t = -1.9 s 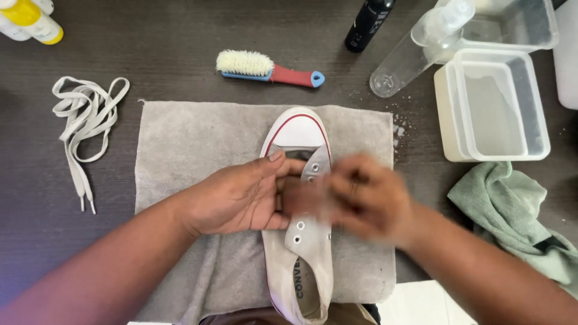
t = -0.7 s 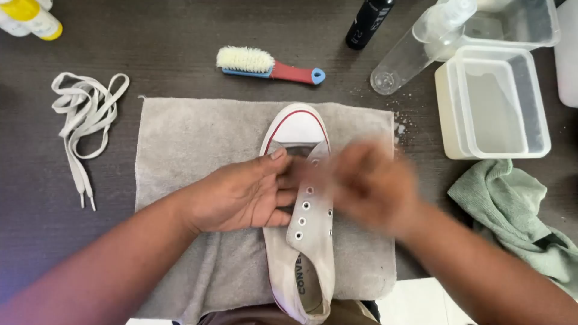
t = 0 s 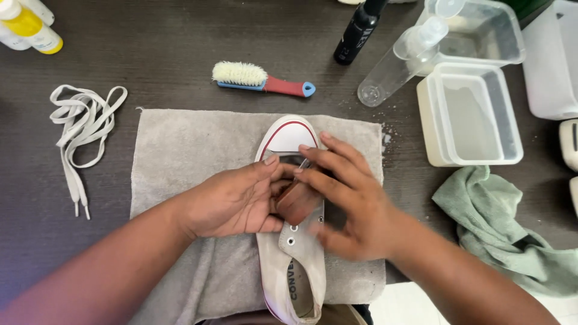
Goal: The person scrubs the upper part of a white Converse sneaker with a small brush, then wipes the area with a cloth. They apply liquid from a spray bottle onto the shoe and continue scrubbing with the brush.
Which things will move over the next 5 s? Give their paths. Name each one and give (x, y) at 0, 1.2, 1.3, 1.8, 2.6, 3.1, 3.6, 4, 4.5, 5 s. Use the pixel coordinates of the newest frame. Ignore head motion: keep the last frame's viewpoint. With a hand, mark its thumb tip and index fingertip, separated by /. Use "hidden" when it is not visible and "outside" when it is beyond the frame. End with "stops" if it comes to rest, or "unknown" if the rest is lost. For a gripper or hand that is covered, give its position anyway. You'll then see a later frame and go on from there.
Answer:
wooden shoe brush: (309, 190) (308, 185) (330, 149) (309, 182) (340, 144) (307, 181) (348, 139) (333, 154) (327, 162) (321, 171)
right hand: (311, 224)/(300, 174) (297, 226)/(295, 191) (306, 194)/(312, 162) (294, 214)/(294, 200) (310, 186)/(317, 151) (298, 215)/(289, 200) (313, 177)/(315, 153) (302, 196)/(311, 159) (309, 206)/(307, 177) (306, 202)/(304, 179)

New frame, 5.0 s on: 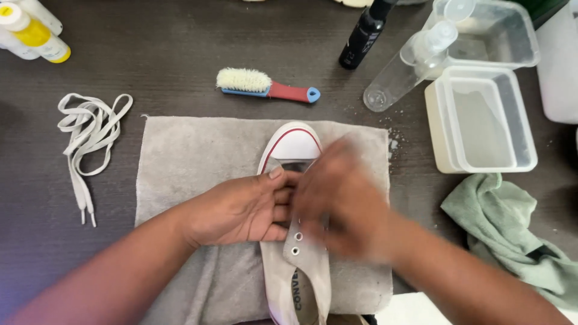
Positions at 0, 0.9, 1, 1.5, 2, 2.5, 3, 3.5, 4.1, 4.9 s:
wooden shoe brush: (325, 182) (347, 151) (315, 209) (354, 143) (311, 206) (348, 147) (306, 217) (337, 169) (356, 155) (307, 216)
right hand: (310, 214)/(307, 190) (318, 193)/(324, 165) (307, 246)/(299, 230) (321, 175)/(325, 156) (304, 253)/(296, 229) (313, 191)/(321, 166) (302, 266)/(286, 243) (304, 221)/(309, 186) (317, 200)/(315, 182) (300, 247)/(288, 229)

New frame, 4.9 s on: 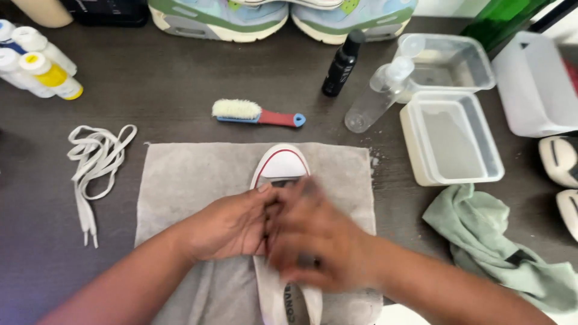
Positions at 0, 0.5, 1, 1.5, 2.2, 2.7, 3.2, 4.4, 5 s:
wooden shoe brush: (294, 226) (328, 171) (301, 217) (329, 169) (336, 162) (301, 218) (332, 167) (299, 207) (288, 238)
right hand: (288, 255)/(276, 238) (301, 206)/(299, 194) (292, 245)/(286, 228) (303, 203)/(302, 181) (310, 196)/(311, 174) (294, 254)/(286, 236) (303, 205)/(309, 183) (293, 258)/(280, 222) (289, 281)/(275, 260)

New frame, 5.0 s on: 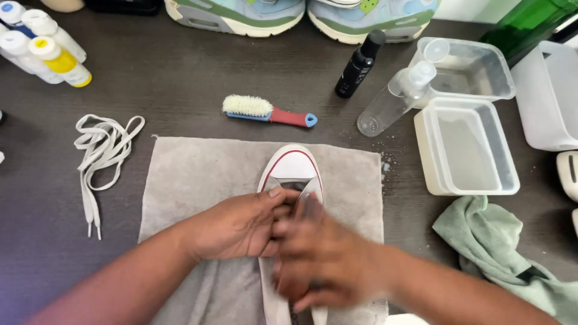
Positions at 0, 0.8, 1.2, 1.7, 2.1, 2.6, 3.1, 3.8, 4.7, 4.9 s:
wooden shoe brush: (300, 247) (340, 174) (330, 199) (318, 210) (341, 180) (303, 248) (348, 171) (346, 174) (394, 171) (376, 173)
right hand: (300, 293)/(286, 269) (317, 214)/(310, 190) (316, 243)/(306, 219) (314, 260)/(298, 232) (321, 220)/(313, 211) (305, 292)/(287, 270) (319, 203)/(318, 196) (315, 219)/(312, 184) (443, 182)/(399, 142) (421, 170)/(372, 148)

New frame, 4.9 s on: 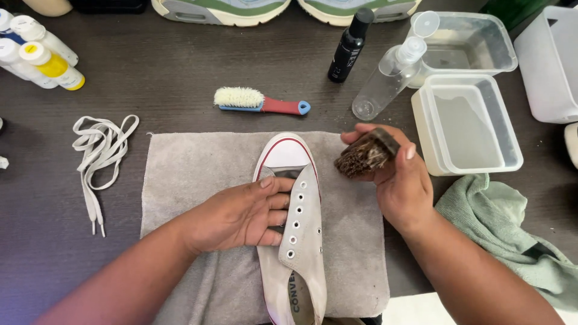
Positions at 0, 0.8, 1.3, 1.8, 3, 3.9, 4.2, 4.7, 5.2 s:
wooden shoe brush: (367, 153) (348, 177) (342, 181) stops
green cloth: (500, 231) (500, 231) (500, 231) (485, 234) (290, 196) (276, 230) (268, 258) (394, 193) (284, 199)
white Converse sneaker: (291, 237) (286, 239) (284, 240) (284, 239) (282, 241) (284, 237) (287, 240) (284, 237) (277, 238)
left hand: (274, 179)/(309, 192) (272, 181)/(308, 193) (272, 183)/(307, 194) (271, 183)/(308, 191) (268, 177)/(312, 187) (261, 164)/(295, 186) (263, 166)/(300, 193) (263, 168)/(307, 189) (259, 166)/(308, 173)
right hand: (410, 147)/(363, 130) (336, 218)/(326, 182) (435, 205)/(457, 173) (505, 245)/(518, 219) (287, 242)/(293, 199) (290, 294)/(284, 262) (311, 296)/(296, 278) (404, 204)/(392, 177) (272, 248)/(281, 184)

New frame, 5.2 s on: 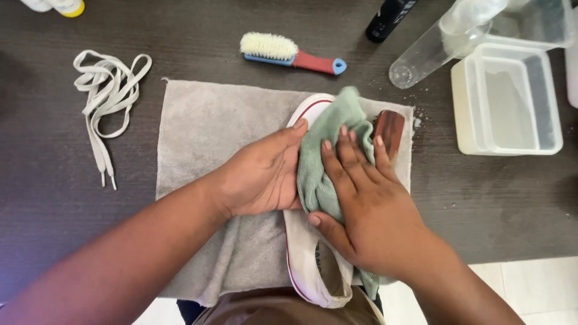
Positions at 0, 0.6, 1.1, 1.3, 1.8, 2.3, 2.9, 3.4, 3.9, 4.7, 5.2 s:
wooden shoe brush: (387, 143) (387, 143) (387, 143) (387, 143) (387, 143) (387, 143) (387, 143) (387, 143) (387, 143) (398, 151) (388, 150)
green cloth: (332, 162) (331, 197) (328, 248) (384, 244) (340, 168) (342, 193) (410, 243) (475, 197) (513, 214) stops
white Converse sneaker: (316, 204) (317, 206) (318, 205) (319, 206) (314, 202) (314, 204) (315, 209) (323, 215) (323, 209) stops
left hand: (306, 123)/(354, 136) (299, 116)/(345, 158) (301, 118)/(345, 158) (303, 123)/(347, 155) (298, 119)/(343, 150) (296, 118)/(345, 153) (310, 134)/(345, 154) (337, 169)/(358, 175) (321, 143)/(351, 158) (337, 177)/(348, 176) (332, 176)/(345, 175)
right hand: (310, 215)/(325, 147) (324, 255)/(317, 202) (358, 295)/(331, 263) (433, 239)/(416, 198) (332, 162)/(340, 139) (328, 214)/(328, 195) (438, 245)/(441, 219) (451, 211)/(464, 186) (393, 199)/(423, 168) (428, 168)/(414, 146) (416, 161)/(408, 141)

